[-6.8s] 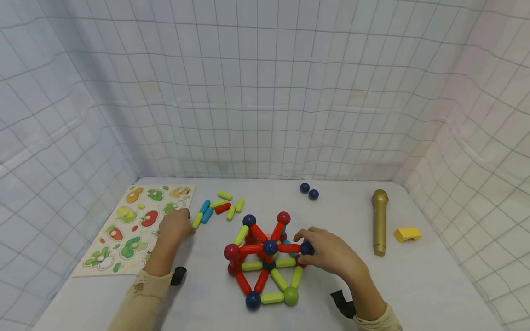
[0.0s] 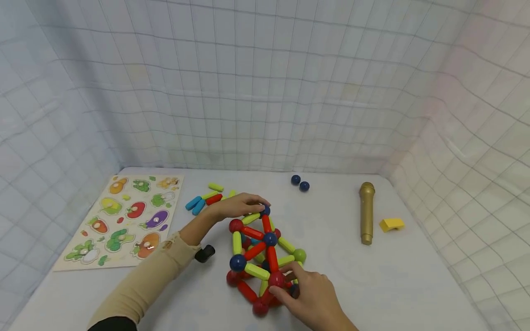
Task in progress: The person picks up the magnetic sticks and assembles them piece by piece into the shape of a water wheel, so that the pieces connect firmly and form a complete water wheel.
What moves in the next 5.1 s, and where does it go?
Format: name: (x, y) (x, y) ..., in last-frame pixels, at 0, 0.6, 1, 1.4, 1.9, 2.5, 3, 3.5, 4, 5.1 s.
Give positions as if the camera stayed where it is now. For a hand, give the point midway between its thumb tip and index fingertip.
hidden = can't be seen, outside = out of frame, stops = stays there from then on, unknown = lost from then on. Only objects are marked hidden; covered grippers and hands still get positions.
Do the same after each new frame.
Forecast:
magnetic stick-and-ball wheel structure: (265, 257) (268, 260) (269, 257) (265, 243) (257, 246) (258, 245) (258, 246) (259, 245) (263, 223) (263, 231)
lime green magnetic stick: (237, 243) (240, 242) (245, 241) (247, 244) (246, 252) (251, 254) (252, 257) (253, 258) (260, 256) (262, 261)
lime green magnetic stick: (251, 218) (257, 218) (263, 218) (243, 215) (229, 226) (229, 230) (228, 233) (228, 235) (233, 237) (238, 258)
left hand: (259, 207) (267, 208) (273, 208) (246, 199) (224, 207) (221, 212) (217, 213) (217, 215) (220, 207) (212, 216)
right hand: (268, 282) (279, 297) (283, 282) (292, 237) (280, 236) (279, 235) (283, 229) (282, 226) (289, 212) (288, 227)

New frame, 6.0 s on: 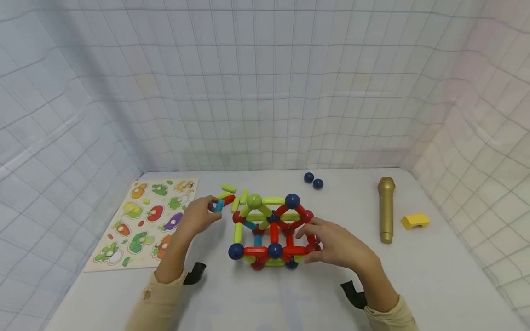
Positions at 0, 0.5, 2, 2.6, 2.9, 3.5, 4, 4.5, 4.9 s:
light blue magnetic stick: (219, 206) (265, 241) (265, 241) (265, 241) (264, 241) (264, 240) (268, 242) stops
light blue magnetic stick: (206, 203) (206, 203) (209, 193) (287, 237) (285, 239) (284, 244) stops
dark blue magnetic ball: (318, 184) (318, 184) (318, 184) (318, 184) (318, 184) (318, 184) (313, 185) (313, 190) (316, 201)
left hand: (213, 209) (261, 244) (205, 196) (283, 238) (280, 241) (265, 241) (261, 245) stops
right hand: (292, 251) (293, 252) (292, 253) (293, 251) (292, 251) (293, 249) (306, 190) (304, 191) (306, 202)

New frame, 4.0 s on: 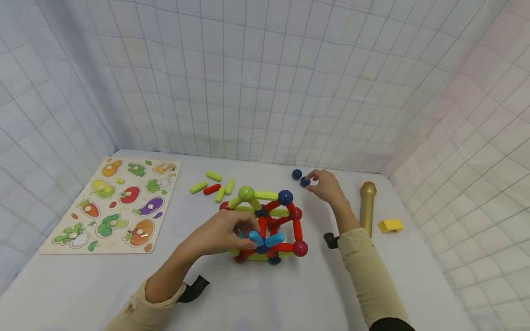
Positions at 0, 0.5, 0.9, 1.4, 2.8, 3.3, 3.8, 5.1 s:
dark blue magnetic ball: (305, 181) (303, 187) (308, 198) (289, 232) (286, 235) (286, 235) hidden (288, 233)
dark blue magnetic ball: (296, 174) (296, 174) (296, 174) (296, 174) (291, 181) (301, 187) (269, 217) (250, 231)
right hand: (297, 186) (294, 187) (298, 198) (280, 234) (281, 183) (288, 188) (259, 221) (274, 235)

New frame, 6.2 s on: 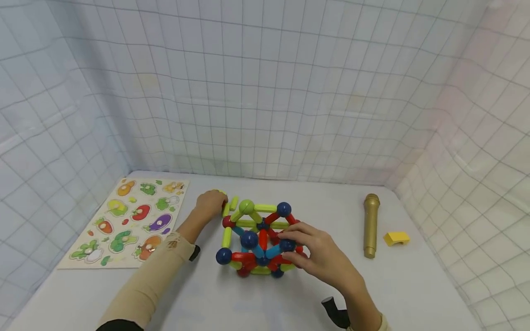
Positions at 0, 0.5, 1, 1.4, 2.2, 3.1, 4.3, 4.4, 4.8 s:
red magnetic stick: hidden (211, 207) (234, 247) (238, 243) (233, 244) stops
lime green magnetic stick: (203, 203) (203, 203) (203, 203) (203, 203) (203, 203) (209, 200) (267, 231) (266, 231) (265, 236)
left hand: (216, 203) (209, 209) (230, 249) (233, 245) (229, 244) (200, 202) (264, 232) (264, 233) (265, 239)

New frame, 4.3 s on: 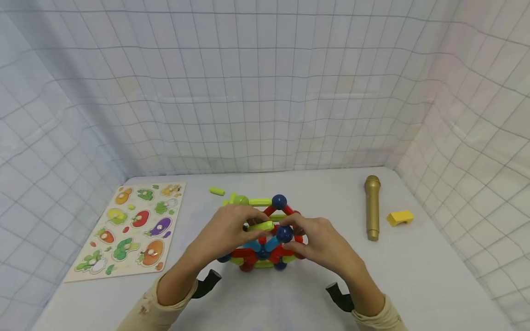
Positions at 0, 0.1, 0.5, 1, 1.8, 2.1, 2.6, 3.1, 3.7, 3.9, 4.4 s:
lime green magnetic stick: (224, 204) (224, 204) (224, 204) (224, 204) (224, 204) (227, 203) (216, 183) (297, 223) (294, 239) (294, 239) (291, 243)
left hand: (259, 227) (259, 228) (261, 235) (260, 236) (218, 191) (219, 204) (218, 184) (291, 226) (287, 242) (285, 244) (282, 241)
right hand: (274, 237) (273, 238) (273, 237) (276, 235) (287, 254) (287, 254) (286, 247) (285, 241) stops

